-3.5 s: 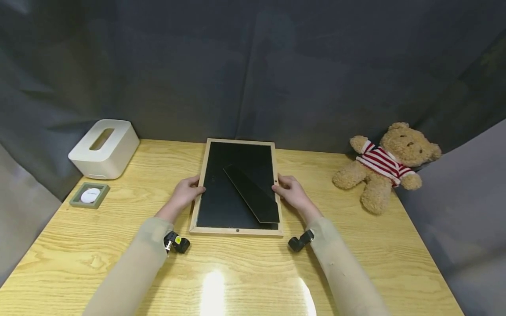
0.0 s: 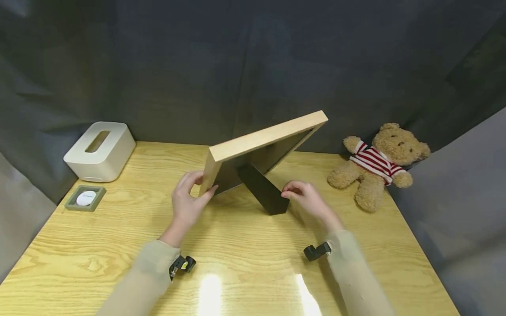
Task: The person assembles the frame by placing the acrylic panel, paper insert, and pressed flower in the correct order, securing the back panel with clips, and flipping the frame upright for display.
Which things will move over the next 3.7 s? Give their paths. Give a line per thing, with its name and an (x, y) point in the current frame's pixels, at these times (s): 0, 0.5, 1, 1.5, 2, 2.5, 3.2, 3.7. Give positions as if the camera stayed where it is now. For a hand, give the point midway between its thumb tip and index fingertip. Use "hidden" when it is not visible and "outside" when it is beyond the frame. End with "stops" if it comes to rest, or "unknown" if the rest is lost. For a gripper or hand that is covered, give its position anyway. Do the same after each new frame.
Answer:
wooden picture frame: (255, 158) (258, 160) (264, 162) (268, 163) (272, 162) (268, 164) (263, 161) (257, 162)
left hand: (221, 181) (227, 186) (239, 192) (262, 202) (287, 206) (306, 205) (226, 148) (224, 155)
right hand: (288, 193) (302, 158) (289, 170) (314, 172) (343, 154) (339, 133) (328, 118) (322, 116)

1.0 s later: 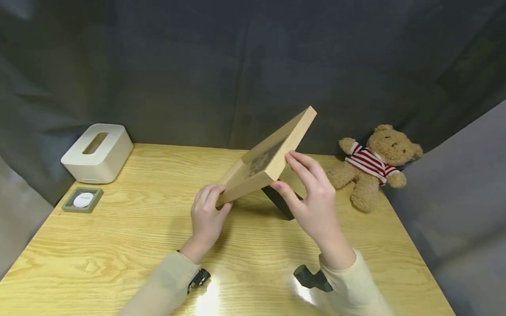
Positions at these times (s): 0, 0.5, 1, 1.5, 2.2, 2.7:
left hand: (237, 192) (260, 201) (284, 205) (303, 204) (224, 149) (222, 156)
right hand: (286, 169) (310, 171) (338, 154) (334, 134) (324, 120) (318, 117)

